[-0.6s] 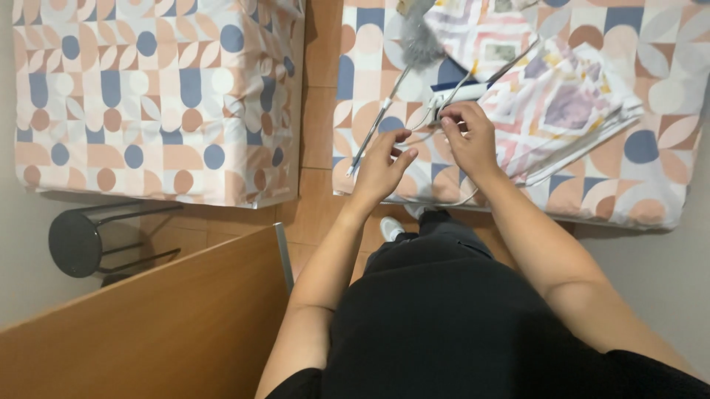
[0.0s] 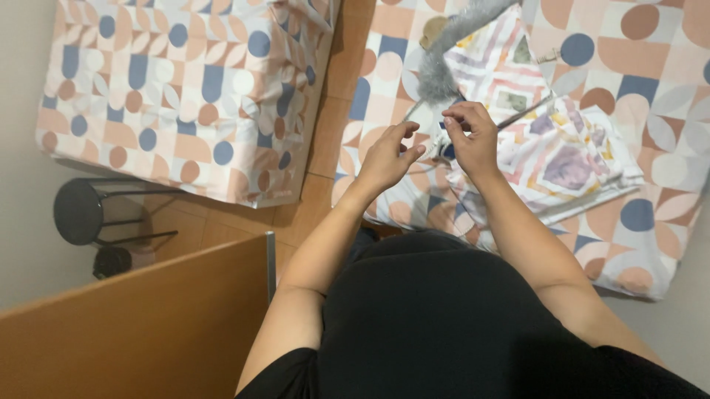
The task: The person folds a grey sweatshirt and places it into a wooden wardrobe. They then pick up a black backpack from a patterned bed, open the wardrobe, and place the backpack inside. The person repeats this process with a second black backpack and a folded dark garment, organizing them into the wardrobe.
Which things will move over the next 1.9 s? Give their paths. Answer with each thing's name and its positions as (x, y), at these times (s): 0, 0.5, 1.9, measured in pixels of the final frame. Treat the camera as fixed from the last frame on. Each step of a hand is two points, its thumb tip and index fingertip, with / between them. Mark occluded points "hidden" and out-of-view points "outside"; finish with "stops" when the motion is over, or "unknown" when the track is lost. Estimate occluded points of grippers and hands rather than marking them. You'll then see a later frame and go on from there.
blue and white corded iron: (448, 144) (448, 144) (427, 151)
left hand: (423, 148)/(416, 125) (402, 101)/(400, 84) (419, 175)/(411, 152)
right hand: (447, 119)/(446, 112) (425, 103)/(425, 98) (454, 172)/(462, 161)

